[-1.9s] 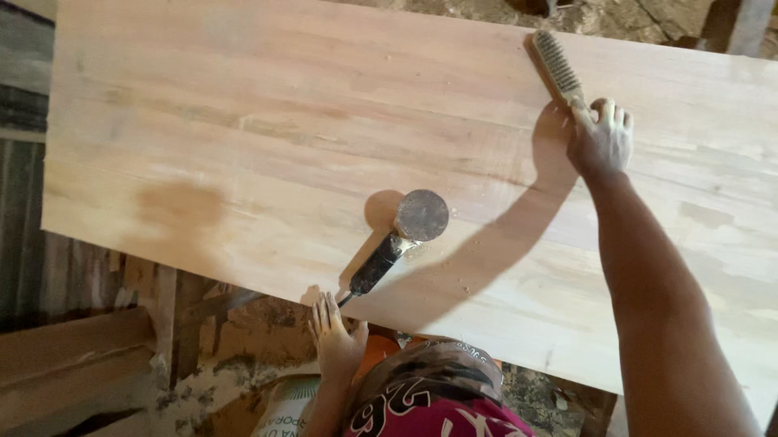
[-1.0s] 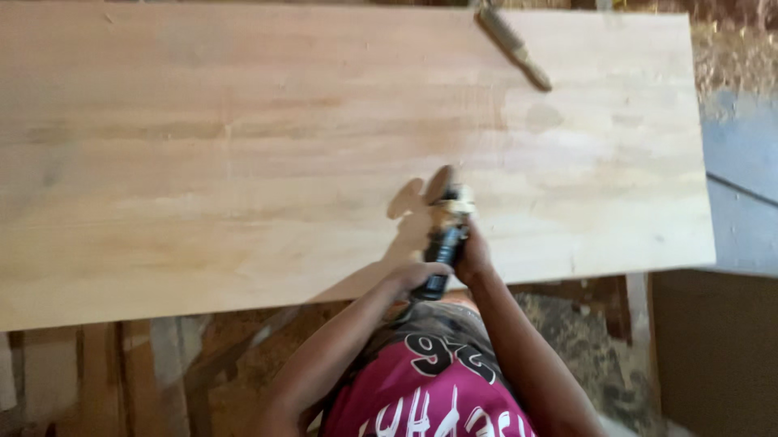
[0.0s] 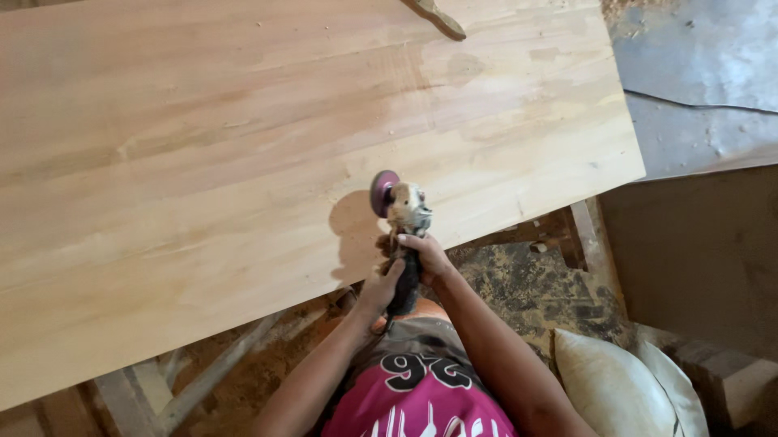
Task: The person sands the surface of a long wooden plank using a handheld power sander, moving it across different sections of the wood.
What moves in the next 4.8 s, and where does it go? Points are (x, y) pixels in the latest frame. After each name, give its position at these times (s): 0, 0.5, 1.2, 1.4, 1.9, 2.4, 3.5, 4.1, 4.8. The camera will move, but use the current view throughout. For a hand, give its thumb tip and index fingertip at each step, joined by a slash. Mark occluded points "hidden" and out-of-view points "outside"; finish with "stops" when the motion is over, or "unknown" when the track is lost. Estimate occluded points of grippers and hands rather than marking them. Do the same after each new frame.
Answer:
handheld power sander with purple disc: (402, 237) (474, 224) (429, 224) (404, 226) (375, 229) (451, 208) (466, 191) (398, 205) (396, 221)
left hand: (401, 260)/(406, 268) (475, 234)/(490, 250) (427, 235)/(442, 239) (401, 238)/(419, 238) (378, 241)/(396, 233) (453, 221)/(464, 216) (466, 198)/(459, 200) (395, 217)/(414, 224) (391, 232)/(407, 221)
right hand: (402, 237)/(391, 230) (485, 204)/(471, 223) (424, 203)/(421, 223) (395, 207)/(395, 227) (363, 217)/(378, 239) (454, 191)/(457, 216) (468, 164)/(457, 189) (385, 185)/(383, 206) (384, 205)/(388, 223)

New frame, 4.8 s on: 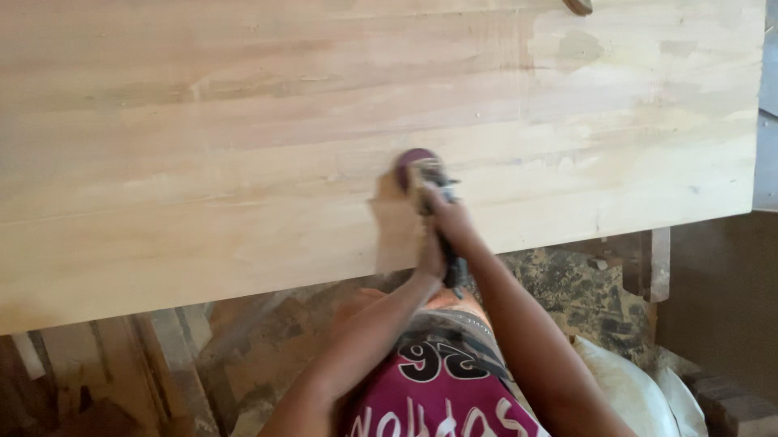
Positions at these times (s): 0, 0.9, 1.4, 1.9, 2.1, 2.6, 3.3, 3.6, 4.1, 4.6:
handheld power sander with purple disc: (433, 206) (439, 227) (397, 220) (494, 222) (525, 215) (444, 203) (254, 224) (368, 228) (395, 217) (333, 221)
left hand: (426, 217)/(445, 209) (432, 238)/(449, 233) (398, 239)/(418, 234) (487, 234)/(503, 237) (515, 226)/(515, 232) (447, 218)/(453, 225) (267, 242)/(290, 227) (371, 249)/(388, 239) (394, 232)/(405, 242) (331, 235)/(350, 233)
right hand: (430, 188)/(427, 208) (432, 213)/(430, 234) (390, 211)/(393, 228) (497, 208)/(490, 231) (535, 198)/(519, 218) (442, 186)/(439, 208) (221, 218)/(251, 241) (354, 217)/(360, 240) (389, 197)/(386, 215) (317, 201)/(322, 215)

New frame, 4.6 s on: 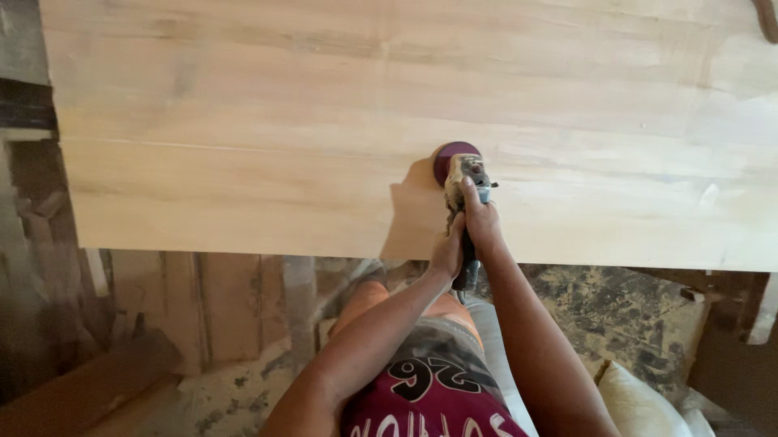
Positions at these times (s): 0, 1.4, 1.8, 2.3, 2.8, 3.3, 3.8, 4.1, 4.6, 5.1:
handheld power sander with purple disc: (466, 202) (397, 203) (430, 215) (522, 217) (530, 226) (460, 215) (484, 212) (539, 219) (470, 202) (393, 191)
left hand: (459, 214)/(469, 215) (402, 228)/(419, 221) (422, 241)/(438, 234) (509, 236)/(511, 232) (521, 237)/(517, 242) (447, 226)/(463, 224) (475, 228)/(489, 226) (528, 228)/(529, 231) (464, 214)/(474, 219) (390, 208)/(409, 200)
right hand: (470, 179)/(457, 193) (396, 193)/(397, 215) (423, 208)/(423, 234) (532, 202)/(517, 221) (548, 205)/(521, 223) (465, 195)/(456, 218) (483, 198)/(478, 225) (555, 195)/(532, 219) (473, 182)/(458, 201) (383, 167)/(385, 196)

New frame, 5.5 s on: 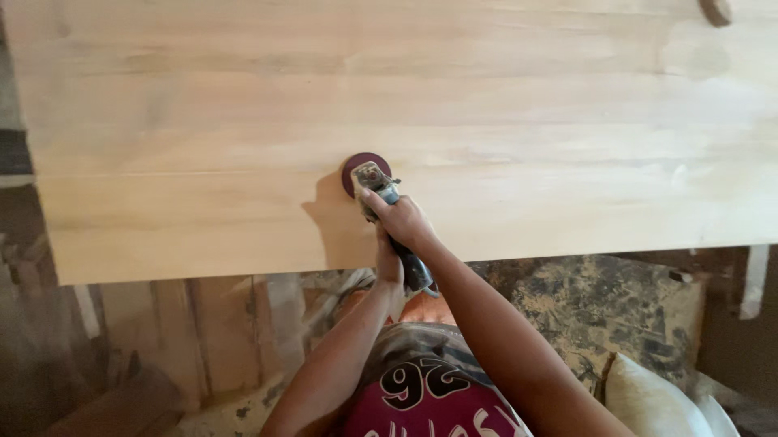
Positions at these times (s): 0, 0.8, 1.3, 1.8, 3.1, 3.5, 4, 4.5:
handheld power sander with purple disc: (383, 209) (447, 206) (385, 197) (485, 185) (410, 183) (425, 191) (440, 171) (477, 214)
left hand: (379, 222)/(400, 212) (438, 221)/(457, 217) (383, 211)/(408, 208) (468, 200)/(478, 197) (409, 197)/(428, 190) (430, 207)/(448, 202) (429, 187)/(447, 184) (469, 229)/(486, 227)
right hand: (364, 194)/(379, 219) (442, 189)/(443, 211) (370, 183)/(382, 212) (483, 170)/(479, 175) (397, 165)/(409, 196) (416, 178)/(432, 202) (435, 169)/(431, 149) (476, 201)/(470, 216)

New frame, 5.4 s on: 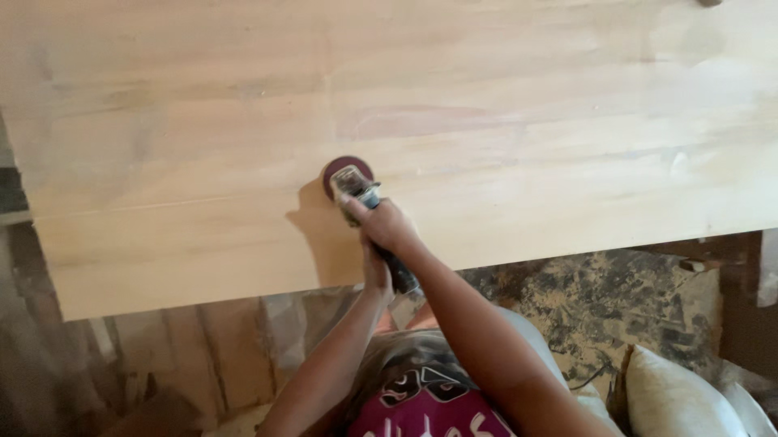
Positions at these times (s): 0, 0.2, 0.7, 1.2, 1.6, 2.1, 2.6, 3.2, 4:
handheld power sander with purple disc: (365, 211) (402, 217) (573, 215) (490, 228) (527, 229) (381, 235) (265, 243) (431, 230) (220, 255)
left hand: (366, 230)/(391, 222) (406, 237)/(430, 230) (568, 224)/(566, 239) (491, 251)/(501, 244) (520, 246)/(534, 258) (378, 250)/(400, 243) (267, 249)/(302, 239) (433, 240)/(441, 257) (214, 269)/(253, 271)
right hand: (346, 198)/(364, 223) (388, 206)/(404, 230) (584, 196)/(565, 220) (499, 219)/(503, 242) (532, 215)/(522, 233) (362, 225)/(381, 236) (243, 234)/(270, 251) (425, 210)/(423, 222) (190, 240)/(212, 255)

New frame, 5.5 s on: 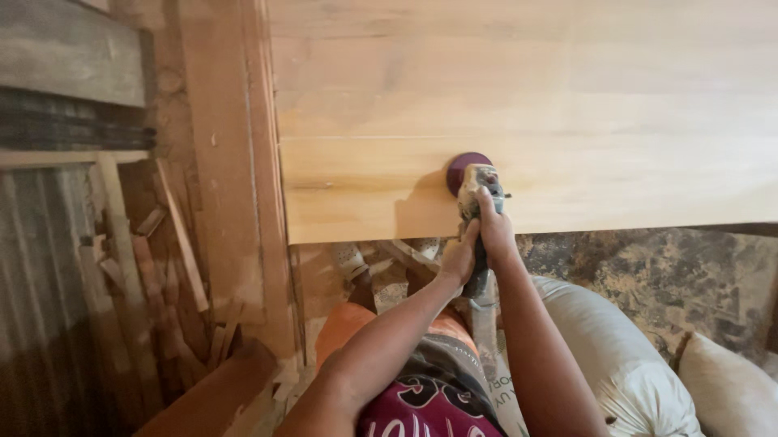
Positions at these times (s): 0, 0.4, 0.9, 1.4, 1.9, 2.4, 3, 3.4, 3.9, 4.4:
handheld power sander with purple disc: (478, 210) (403, 200) (344, 204) (356, 219) (394, 257) (332, 231) (324, 238) (436, 256) (439, 251) (386, 247)
left hand: (475, 224)/(476, 242) (396, 217)/(412, 212) (344, 222)/(373, 220) (357, 239)/(383, 247) (388, 275)/(408, 273) (333, 251)/(358, 242) (327, 258)/(353, 246) (431, 269)/(447, 271) (434, 266)/(442, 270) (381, 264)/(405, 271)
right hand: (487, 192)/(469, 205) (393, 183)/(390, 200) (325, 190)/(338, 207) (336, 208)/(346, 229) (384, 249)/(386, 263) (314, 229)/(337, 246) (310, 234)/(334, 252) (429, 249)/(425, 265) (437, 239)/(434, 250) (377, 241)/(381, 254)

